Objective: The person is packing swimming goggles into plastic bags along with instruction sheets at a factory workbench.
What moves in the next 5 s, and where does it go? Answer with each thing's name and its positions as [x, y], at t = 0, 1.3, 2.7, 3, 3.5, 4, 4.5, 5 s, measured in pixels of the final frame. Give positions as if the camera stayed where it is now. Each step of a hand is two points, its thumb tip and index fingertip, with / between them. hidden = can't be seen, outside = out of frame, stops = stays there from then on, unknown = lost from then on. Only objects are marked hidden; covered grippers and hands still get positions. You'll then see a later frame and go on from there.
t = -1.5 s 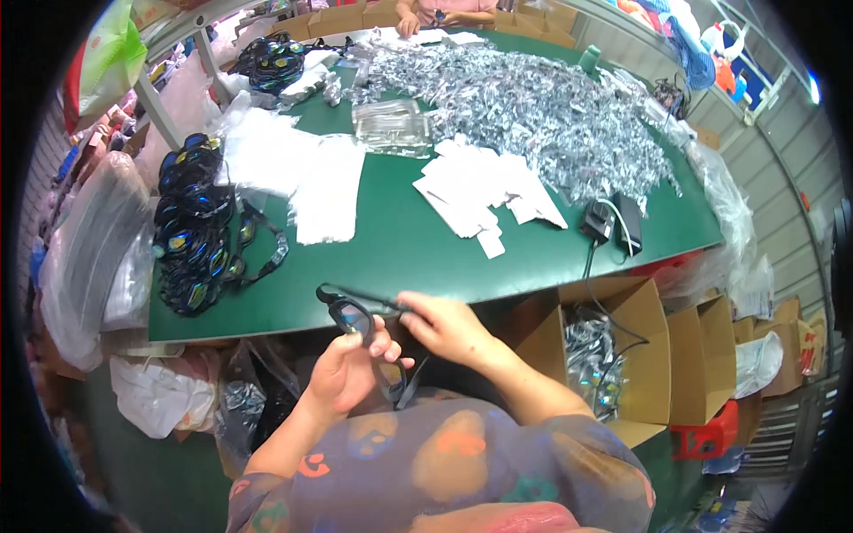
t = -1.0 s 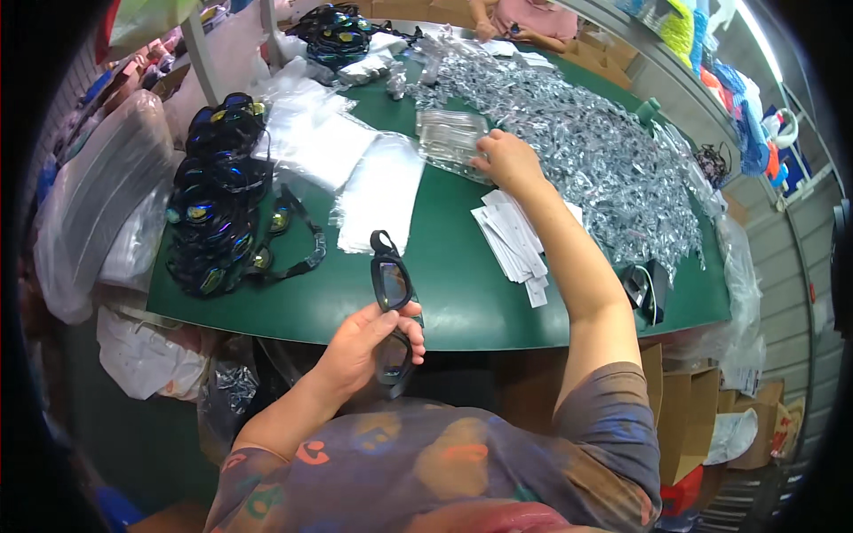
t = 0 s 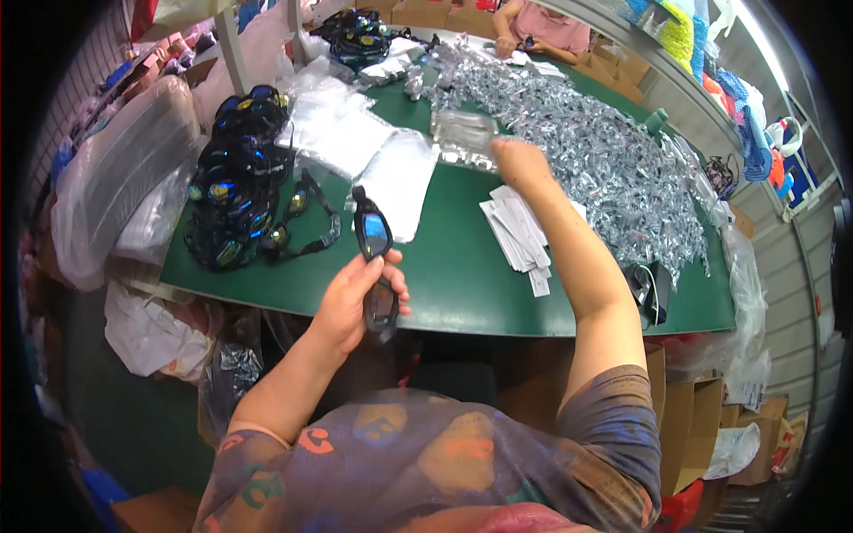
black swimming goggles with mirrored lenses: [377, 269] [326, 232] [437, 327] [435, 334] [425, 314] [426, 339] [429, 339] [432, 332]
clear plastic lens protector: [469, 160] [353, 296] [439, 335] [437, 339] [422, 314] [425, 337] [427, 337] hidden
small clear earplug packet: hidden hidden [509, 266] [557, 223] [517, 209] stops
small clear earplug packet: hidden hidden [509, 251] [560, 211] [429, 339] [428, 350] [430, 353] hidden
folded white instruction sheet: hidden hidden hidden hidden hidden hidden [552, 258] [432, 319]
left hand: [378, 259]/[398, 257] [330, 246]/[337, 232] [441, 321]/[454, 320] [440, 326]/[454, 323] [418, 300]/[432, 297] [436, 354]/[444, 318] [439, 357]/[450, 326] [421, 322]/[453, 327]
right hand: [504, 157]/[502, 157] [469, 329]/[457, 296] [531, 252]/[529, 242] [555, 201]/[552, 189] [443, 325]/[434, 311] [497, 283]/[499, 275] [547, 268]/[549, 260] [453, 367]/[443, 357]

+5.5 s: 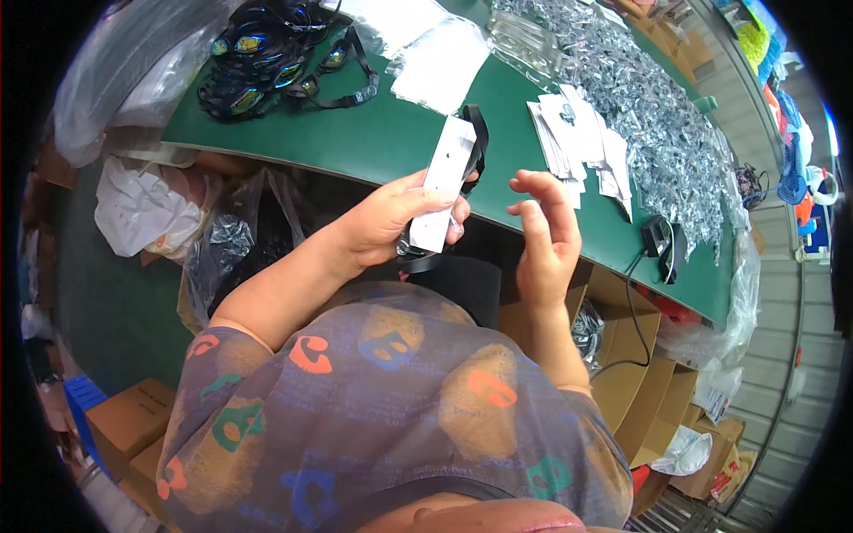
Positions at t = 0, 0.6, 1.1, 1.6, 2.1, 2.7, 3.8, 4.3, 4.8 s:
black swimming goggles with mirrored lenses: [443, 193] [429, 193] [435, 201] [433, 211] [433, 217] [413, 245] [386, 267] [427, 231] [432, 222]
folded white instruction sheet: [443, 184] [434, 187] [426, 192] [426, 211] [430, 216] [406, 247] [374, 270] [425, 224] hidden
left hand: [452, 192]/[473, 180] [435, 203]/[443, 188] [425, 206]/[450, 209] [427, 210]/[444, 205] [432, 197]/[444, 211] [415, 264]/[425, 241] [402, 260]/[413, 267] [410, 212]/[414, 209] [434, 224]/[440, 201]
right hand: [517, 209]/[526, 175] [522, 190]/[528, 178] [476, 150]/[487, 129] [475, 162]/[485, 140] [473, 165]/[483, 148] [459, 188]/[445, 183] [447, 268]/[417, 220] [425, 264]/[435, 241] [423, 257]/[431, 226]

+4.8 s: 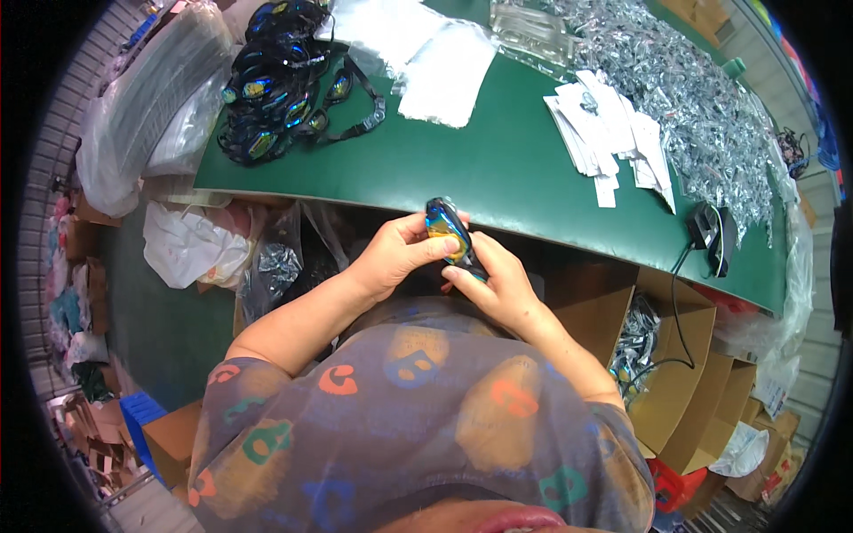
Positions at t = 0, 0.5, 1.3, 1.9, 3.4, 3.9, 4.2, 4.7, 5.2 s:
black swimming goggles with mirrored lenses: [453, 243] [527, 234] [518, 242] [534, 242] [569, 223] [560, 201] [560, 213] [549, 216] [532, 236]
clear zip plastic bag: hidden hidden [380, 45] [519, 153] [513, 216] [516, 210] [502, 213] [506, 185] [544, 199]
left hand: [452, 245]/[462, 219] [419, 87]/[419, 76] [380, 69]/[375, 60] [471, 226]/[501, 174] [498, 218]/[499, 207] [500, 232]/[507, 226] [480, 187]/[484, 189] [489, 182]/[488, 175] [515, 195]/[521, 187]
right hand: [447, 279]/[454, 245] [516, 255]/[511, 245] [504, 269]/[506, 257] [520, 267]/[520, 252] [547, 249]/[539, 210] [519, 231]/[536, 196] [519, 231]/[541, 205] [512, 235]/[532, 207] [530, 264]/[552, 236]

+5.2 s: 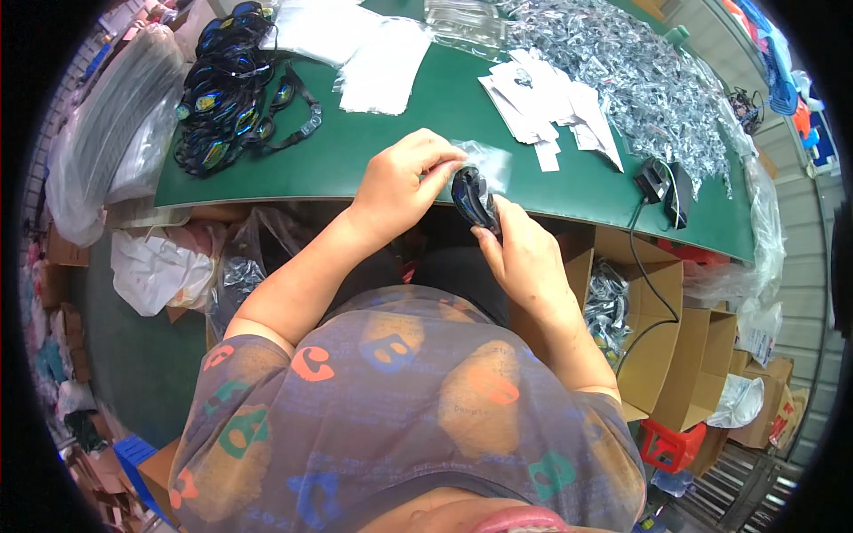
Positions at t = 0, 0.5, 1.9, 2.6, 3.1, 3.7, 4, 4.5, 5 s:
black swimming goggles with mirrored lenses: [477, 205] [476, 204] [415, 201] [414, 193] [403, 173] [428, 178] [433, 270] [422, 261] [437, 266]
clear zip plastic bag: [482, 167] [454, 134] [385, 156] [393, 164] [392, 165] [423, 174] [432, 279] [421, 264] [434, 266]
left hand: [454, 167]/[459, 159] [444, 196]/[451, 189] [396, 214]/[394, 193] [403, 224]/[408, 217] [413, 224]/[421, 216] [420, 228]/[415, 223] [422, 283]/[400, 269] [372, 231]/[362, 229] [420, 261]/[416, 251]
right hand: [479, 233]/[497, 202] [505, 182]/[465, 189] [430, 251]/[458, 180] [429, 235]/[435, 212] [432, 211]/[443, 208] [453, 224]/[461, 228] [473, 297]/[470, 251] [424, 283]/[429, 240] [429, 276]/[438, 244]

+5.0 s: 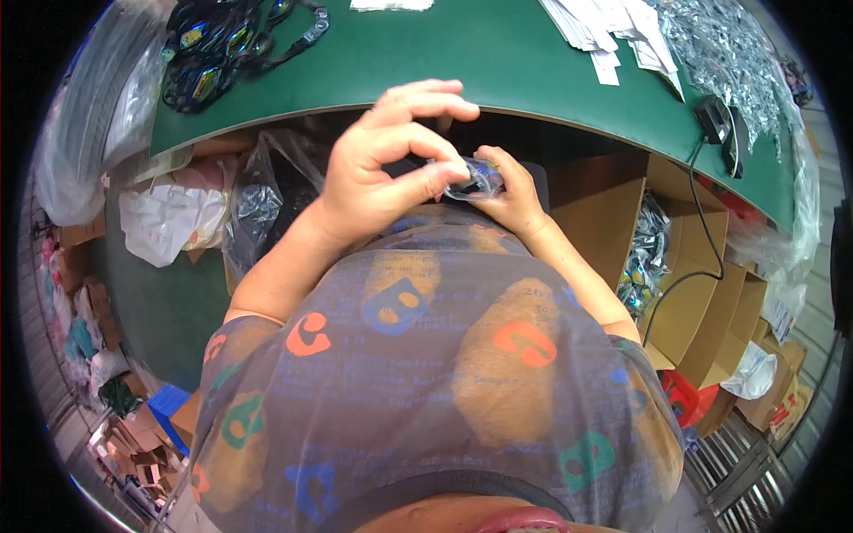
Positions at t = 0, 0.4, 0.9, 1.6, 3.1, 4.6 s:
black swimming goggles with mirrored lenses: [475, 180] [464, 181] [470, 180] [497, 190] [493, 185] [493, 192]
clear zip plastic bag: [473, 181] [462, 181] [469, 180] [498, 182] [496, 177] [491, 178]
left hand: [458, 176]/[453, 164] [433, 168]/[433, 146] [445, 229]/[459, 185] [484, 172]/[488, 169] [472, 168]/[462, 172] [493, 191]/[497, 119]
right hand: [465, 191]/[475, 154] [460, 200]/[470, 157] [463, 202]/[469, 158] [508, 183]/[512, 150] [534, 153]/[510, 154] [511, 162]/[509, 165]

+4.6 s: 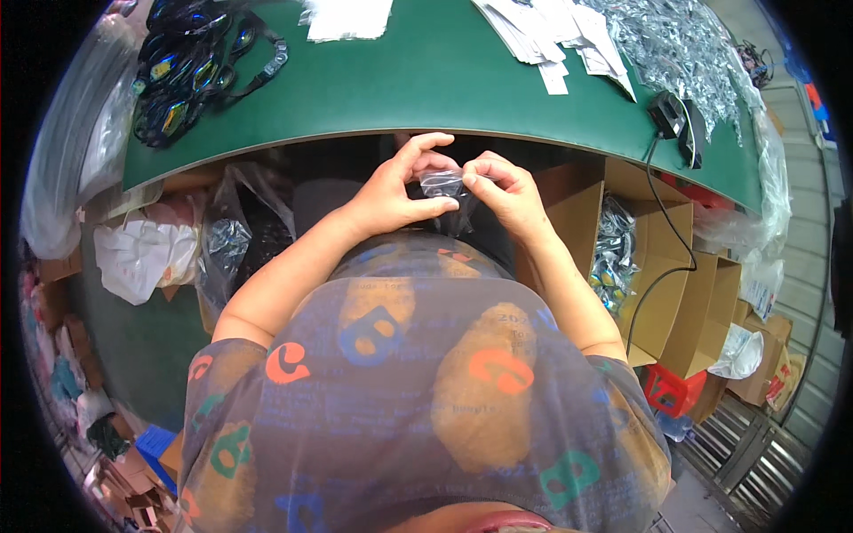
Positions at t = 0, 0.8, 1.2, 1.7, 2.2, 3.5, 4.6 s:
black swimming goggles with mirrored lenses: [233, 59] [233, 59] [233, 59] [233, 59] [233, 59] [251, 56] [362, 90]
left hand: [450, 209]/[450, 139] [455, 206]/[452, 138] [457, 202]/[458, 136] [461, 214]/[463, 140] [451, 202]/[446, 197] [256, 54]/[235, 58] [362, 85]/[380, 87]
right hand: [466, 180]/[465, 184] [461, 192]/[460, 183] [455, 188]/[455, 179] [453, 193]/[457, 189] [473, 187]/[471, 181] [432, 164]/[427, 140] [384, 5]/[364, 9]

